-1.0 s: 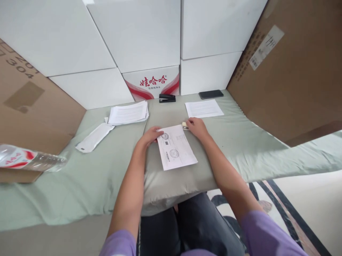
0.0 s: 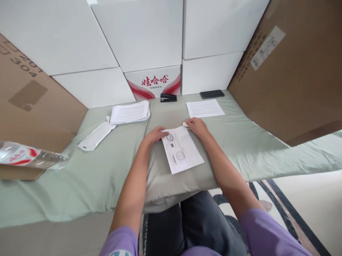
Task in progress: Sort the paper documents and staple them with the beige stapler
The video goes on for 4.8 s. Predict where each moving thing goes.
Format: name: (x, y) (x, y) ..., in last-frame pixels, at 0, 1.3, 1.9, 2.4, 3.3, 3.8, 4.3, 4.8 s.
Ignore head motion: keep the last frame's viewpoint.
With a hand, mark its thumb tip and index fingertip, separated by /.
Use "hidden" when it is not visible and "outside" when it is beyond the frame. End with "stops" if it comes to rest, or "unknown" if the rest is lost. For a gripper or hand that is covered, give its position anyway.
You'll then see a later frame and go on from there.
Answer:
stamped paper document: (182, 149) (182, 151) (181, 150) (175, 141) (168, 118) (207, 101) (206, 105) (205, 107)
left hand: (169, 133)/(168, 133) (186, 124)/(181, 126) (184, 130)/(181, 127) (163, 117)/(161, 118) (145, 114)/(142, 118) (158, 119)/(156, 120) (162, 121)/(161, 122) (162, 122)/(161, 122)
right hand: (187, 122)/(186, 125) (187, 123)/(187, 124) (190, 118)/(190, 122) (182, 123)/(182, 127) (186, 121)/(186, 123) (221, 109)/(222, 111) (220, 108)/(219, 108) (220, 108)/(219, 107)

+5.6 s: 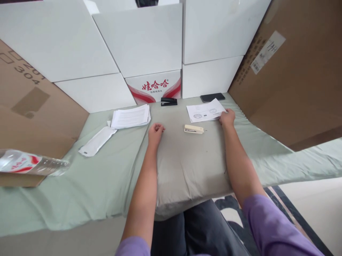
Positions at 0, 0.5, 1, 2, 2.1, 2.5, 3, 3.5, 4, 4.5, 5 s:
printed text sheet: (130, 116) (130, 116) (130, 116) (155, 129) (155, 128) (155, 123) (168, 112) (169, 113) (168, 119) (158, 126) hidden
stamped paper document: hidden hidden hidden (130, 116) (130, 116) (130, 116) (130, 116) (130, 117) (133, 116) (170, 120) (164, 121)
left hand: (163, 126)/(162, 127) (152, 125)/(148, 119) (143, 124)/(144, 121) (160, 128)/(159, 129) (148, 124)/(145, 122) (137, 119)/(136, 122) (142, 123)/(139, 118) (143, 123)/(143, 121) (133, 119)/(135, 118) (175, 130)/(176, 129) (145, 119)/(142, 117)
right hand: (223, 113)/(222, 111) (212, 107)/(216, 101) (151, 158)/(148, 154) (167, 131)/(163, 127) (167, 131)/(164, 127) (170, 126)/(167, 126) (181, 121)/(180, 116) (180, 122)/(180, 115) (180, 122)/(178, 117) (176, 122)/(175, 118) (177, 126)/(176, 128)

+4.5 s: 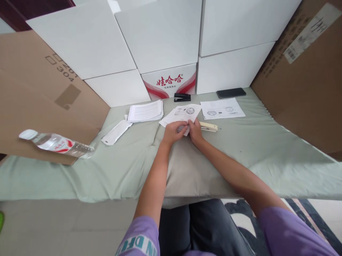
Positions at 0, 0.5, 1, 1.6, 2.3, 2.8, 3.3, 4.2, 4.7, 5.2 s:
stamped paper document: (182, 115) (176, 116) (175, 119) (172, 118) (155, 132) (158, 128) (168, 112) (178, 144) stops
left hand: (186, 126)/(188, 125) (157, 114)/(155, 112) (154, 113)/(154, 119) (154, 115)/(155, 117) (146, 120)/(143, 124) (145, 113)/(146, 118) (151, 111)/(157, 111) (177, 128)/(175, 132) stops
right hand: (189, 119)/(188, 114) (189, 122)/(188, 124) (190, 120)/(187, 119) (188, 120)/(186, 122) (172, 142)/(164, 140) (176, 134)/(171, 128) unknown

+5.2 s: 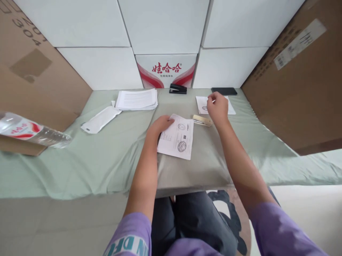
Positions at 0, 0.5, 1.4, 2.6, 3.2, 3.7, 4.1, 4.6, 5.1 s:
stamped paper document: (176, 137) (176, 138) (181, 139) (185, 140) (183, 139) (183, 129) (171, 103) (203, 97) (226, 100)
left hand: (173, 121)/(172, 125) (173, 122)/(172, 125) (192, 120)/(193, 121) (193, 123)/(192, 121) (191, 126)/(190, 121) (186, 107)/(185, 108) (148, 82)/(147, 84) (176, 95)/(173, 96) (197, 121)/(200, 117)
right hand: (210, 100)/(206, 100) (198, 111)/(196, 107) (193, 115)/(195, 109) (196, 112)/(194, 109) (195, 108)/(193, 111) (189, 103)/(186, 110) (188, 107)/(184, 107) (216, 97)/(215, 98) (233, 106)/(235, 106)

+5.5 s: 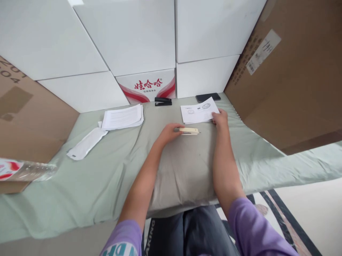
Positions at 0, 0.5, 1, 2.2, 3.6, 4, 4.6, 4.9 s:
beige stapler: (189, 131) (179, 134) stops
set of printed text pages: hidden (122, 118) (123, 117) (167, 105) (162, 111) (157, 115) (153, 124) (152, 125)
left hand: (182, 132)/(185, 128) (161, 122)/(158, 112) (137, 118)/(139, 120) (168, 113)/(164, 117) (168, 124)/(171, 118) (137, 114)/(139, 111) (129, 116)/(133, 117) (136, 118)/(136, 113)
right hand: (213, 114)/(212, 110) (216, 116)/(220, 109) (213, 110)/(216, 105) (164, 105)/(164, 109) (167, 109)/(167, 109) (170, 113)/(168, 110) (165, 121)/(162, 119) (165, 120)/(163, 122)

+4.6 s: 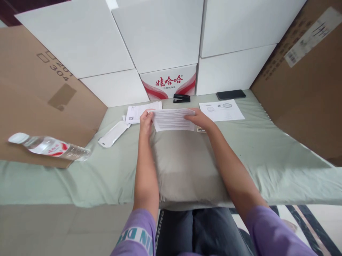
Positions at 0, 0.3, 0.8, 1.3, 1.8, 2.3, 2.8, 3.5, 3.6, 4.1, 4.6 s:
set of printed text pages: (174, 119) (173, 120) (175, 117) (175, 116) (191, 144) (197, 150) (197, 156) (198, 157) stops
left hand: (151, 111)/(154, 112) (157, 113)/(157, 109) (165, 117)/(164, 115) (166, 116)/(165, 114) (183, 132)/(183, 130) (181, 134)/(182, 135) (185, 134)/(186, 135) (185, 135)/(187, 134) stops
right hand: (184, 117)/(181, 115) (185, 117)/(183, 118) (188, 117)/(186, 119) (190, 111)/(187, 111) (197, 131)/(193, 130) (217, 120)/(214, 121) (203, 125)/(201, 129) (202, 125)/(201, 129) (202, 125)/(201, 129) (201, 126)/(199, 128) (195, 110)/(195, 112)

